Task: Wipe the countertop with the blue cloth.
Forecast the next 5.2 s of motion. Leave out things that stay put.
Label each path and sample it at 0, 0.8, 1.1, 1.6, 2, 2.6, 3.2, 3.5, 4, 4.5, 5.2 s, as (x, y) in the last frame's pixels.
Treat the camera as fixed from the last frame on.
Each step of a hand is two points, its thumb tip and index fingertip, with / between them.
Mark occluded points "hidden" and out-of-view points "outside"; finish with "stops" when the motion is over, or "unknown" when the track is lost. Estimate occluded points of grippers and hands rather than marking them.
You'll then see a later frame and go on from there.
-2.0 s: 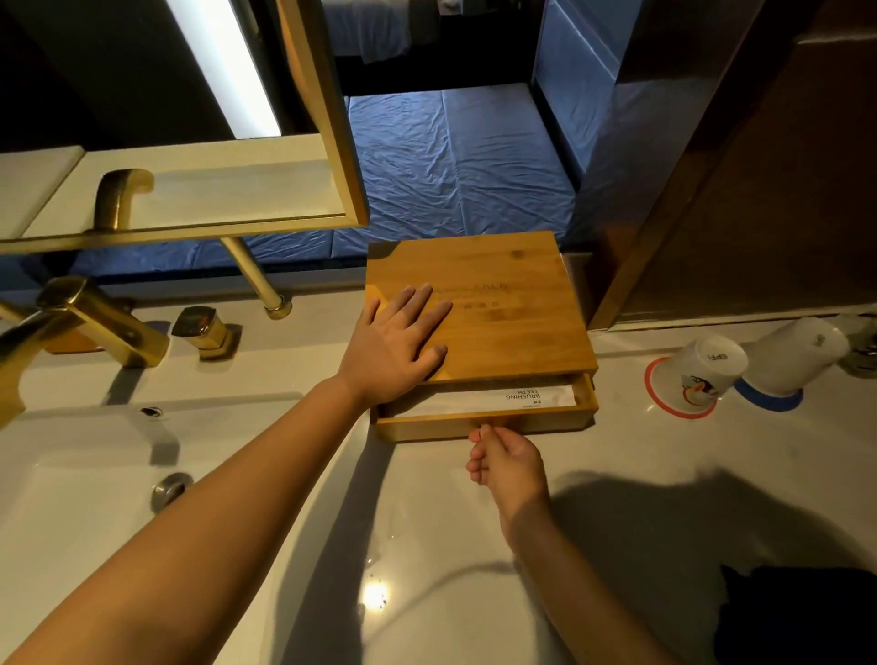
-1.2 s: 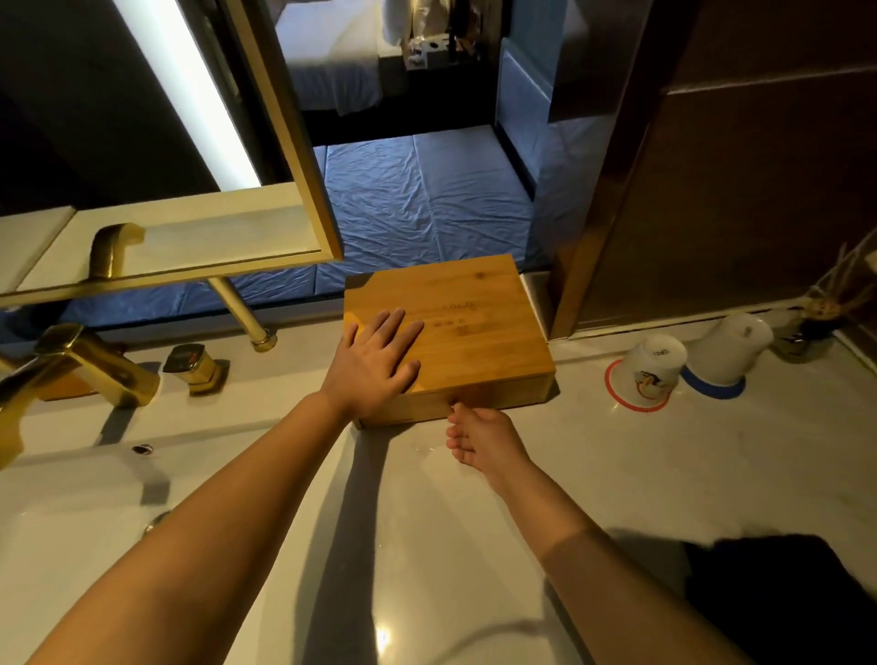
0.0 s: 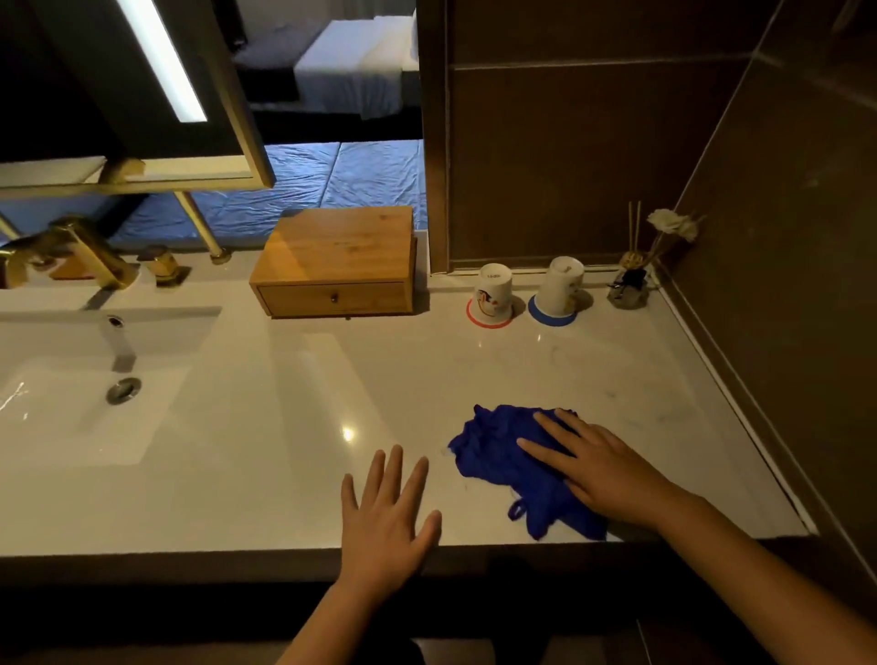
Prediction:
blue cloth: (532, 463) (492, 471) (428, 450) (347, 422) (366, 484) (343, 497) (325, 515) (234, 481) (193, 476) (391, 474) (234, 444)
left hand: (438, 507)/(421, 452) (413, 500)/(400, 442) (240, 478)/(227, 426) (61, 459)/(70, 426) (53, 467)/(77, 435) (59, 465)/(77, 436) (54, 468)/(79, 439) (62, 469)/(81, 436) (64, 467)/(71, 430) (112, 432)/(112, 400) (126, 433)/(120, 403)
right hand: (558, 473)/(520, 432) (512, 467)/(494, 453) (422, 446)/(406, 423) (250, 431)/(244, 402) (268, 511)/(284, 463) (221, 502)/(258, 451) (194, 504)/(257, 481) (123, 451)/(163, 416) (91, 427)/(100, 436) (287, 439)/(324, 418) (151, 419)/(160, 388)

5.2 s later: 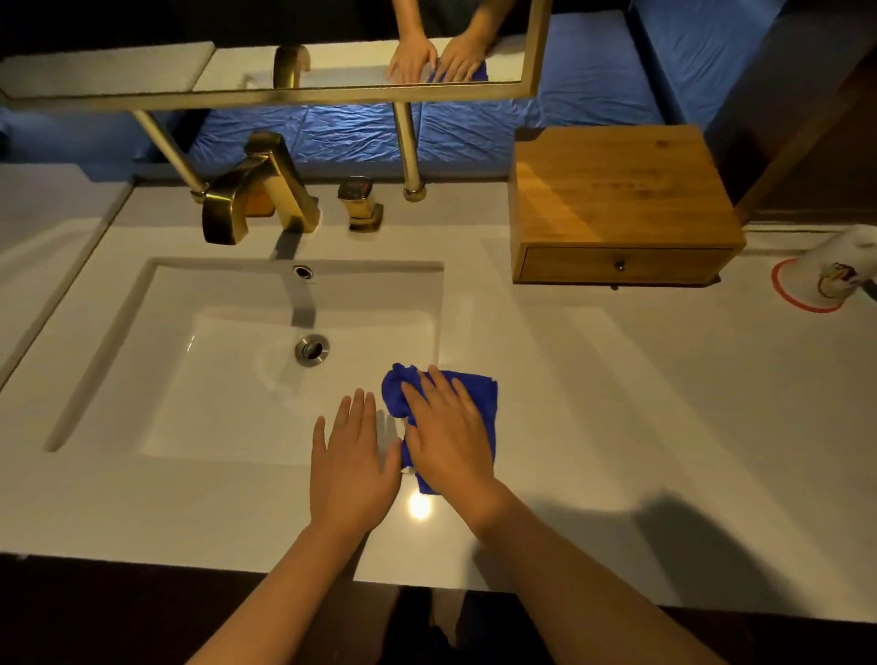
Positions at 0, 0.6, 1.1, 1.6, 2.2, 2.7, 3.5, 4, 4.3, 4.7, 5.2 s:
blue cloth: (443, 421) (629, 385) (536, 344) (452, 396) (457, 425) (428, 392) (813, 518) outside outside outside outside
left hand: (396, 433)/(366, 389) (392, 436)/(366, 394) (393, 436)/(370, 394) (385, 437)/(361, 395) (384, 437)/(365, 395) (380, 429)/(359, 386) (593, 512)/(559, 434) (669, 551)/(622, 469) (671, 550)/(621, 468) (663, 547)/(619, 468) (662, 546)/(621, 467)
right hand: (411, 413)/(409, 374) (616, 362)/(635, 328) (506, 332)/(512, 293) (423, 383)/(424, 352) (432, 464)/(413, 402) (414, 401)/(395, 372) (814, 549)/(819, 477) outside outside outside/(876, 524) outside

